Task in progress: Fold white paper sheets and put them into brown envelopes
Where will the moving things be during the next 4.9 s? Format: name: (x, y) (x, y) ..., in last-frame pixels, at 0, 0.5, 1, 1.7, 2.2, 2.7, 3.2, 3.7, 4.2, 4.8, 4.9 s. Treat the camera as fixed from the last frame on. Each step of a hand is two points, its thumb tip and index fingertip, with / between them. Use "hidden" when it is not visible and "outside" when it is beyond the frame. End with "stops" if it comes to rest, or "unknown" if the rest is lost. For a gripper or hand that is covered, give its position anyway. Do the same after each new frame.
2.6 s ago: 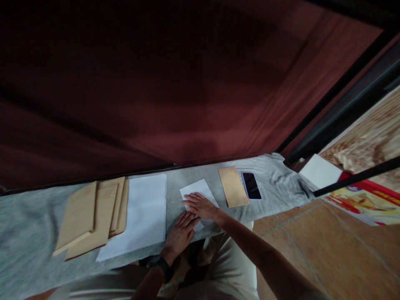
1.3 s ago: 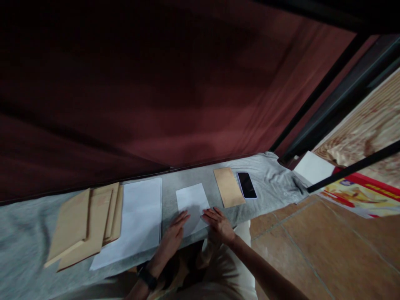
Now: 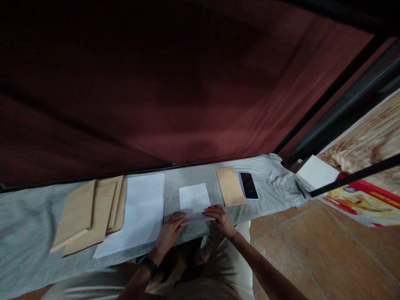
folded white paper sheet: (196, 204) (194, 199) (194, 198) (193, 196) (191, 195) (193, 192) (193, 195) (199, 192) (193, 195) stops
left hand: (183, 224)/(188, 221) (183, 211)/(184, 211) (182, 204)/(182, 206) (181, 197)/(180, 198) (182, 196)/(180, 198) (191, 198)/(190, 190) (189, 202)/(185, 191) (186, 204)/(186, 192) (187, 202)/(185, 191) (187, 204)/(184, 192) (196, 204)/(195, 192)
right hand: (210, 220)/(203, 215) (208, 206)/(207, 207) (205, 197)/(206, 198) (204, 192)/(205, 190) (193, 200)/(193, 191) (194, 201)/(194, 191) (200, 198)/(201, 188) (186, 200)/(187, 190) (198, 196)/(200, 186) (202, 196)/(204, 186) (202, 196)/(204, 186)

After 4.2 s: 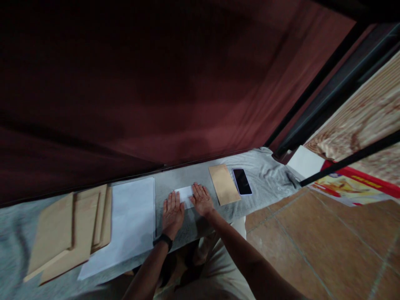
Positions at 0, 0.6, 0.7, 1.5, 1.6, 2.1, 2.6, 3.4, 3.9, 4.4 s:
left hand: (181, 205)/(177, 194) (180, 208)/(177, 195) (190, 207)/(188, 194) (186, 208)/(181, 198) (187, 208)/(182, 198) (180, 198)/(184, 196) (189, 213)/(191, 216) (182, 211)/(183, 197) (177, 209)/(174, 198) (173, 204)/(169, 194)
right hand: (191, 198)/(193, 187) (196, 197)/(197, 186) (196, 197)/(198, 186) (200, 195)/(200, 186) (200, 193)/(200, 187) (196, 188)/(191, 189) (197, 200)/(195, 198) (181, 209)/(180, 198) (194, 204)/(195, 193) (194, 204)/(195, 193)

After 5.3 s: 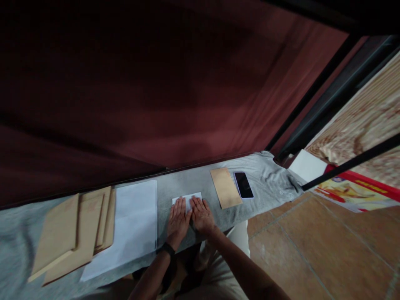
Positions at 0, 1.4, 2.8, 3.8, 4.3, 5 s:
left hand: (189, 213)/(186, 200) (187, 226)/(185, 211) (188, 227)/(185, 212) (185, 214)/(179, 202) (183, 216)/(175, 203) (181, 213)/(178, 212)
right hand: (192, 212)/(190, 201) (203, 206)/(202, 196) (205, 207)/(201, 196) (200, 209)/(199, 198) (202, 199)/(201, 194) (198, 208)/(198, 208)

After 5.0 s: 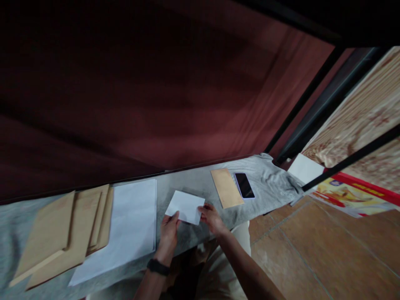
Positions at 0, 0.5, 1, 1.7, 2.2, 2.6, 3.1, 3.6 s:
folded white paper sheet: (186, 207) (187, 200) (192, 214) (188, 209) (188, 202) (188, 205) stops
left hand: (182, 211)/(178, 211) (180, 203)/(182, 202) (187, 212)/(186, 209) (177, 206)/(175, 194) (188, 207)/(187, 197) (187, 219)/(182, 206) (187, 220)/(180, 207) (176, 208)/(173, 202)
right hand: (198, 207)/(199, 207) (195, 214)/(187, 207) unknown

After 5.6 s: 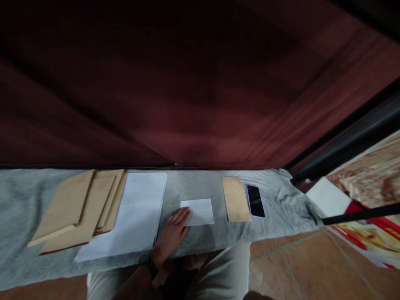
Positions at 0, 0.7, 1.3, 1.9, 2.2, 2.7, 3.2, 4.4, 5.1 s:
folded white paper sheet: (198, 212) (198, 207) (197, 208) (195, 204) (194, 205) (196, 207) (195, 207) (194, 214) (197, 212)

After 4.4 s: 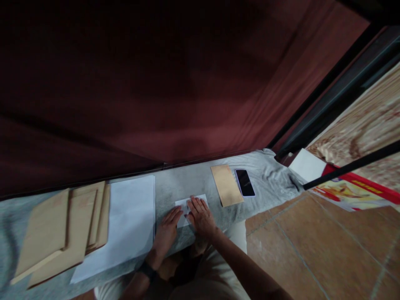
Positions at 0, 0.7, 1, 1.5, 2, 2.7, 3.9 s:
left hand: (173, 223)/(184, 211) (194, 215)/(188, 200) (191, 215)/(183, 202) (186, 219)/(178, 205) (185, 219)/(178, 205) (186, 221)/(182, 206) (193, 227)/(189, 210)
right hand: (188, 217)/(188, 202) (194, 214)/(193, 200) (199, 212)/(200, 198) (203, 211)/(205, 198) (192, 218)/(192, 204) (202, 215)/(203, 200) (207, 204)/(207, 204)

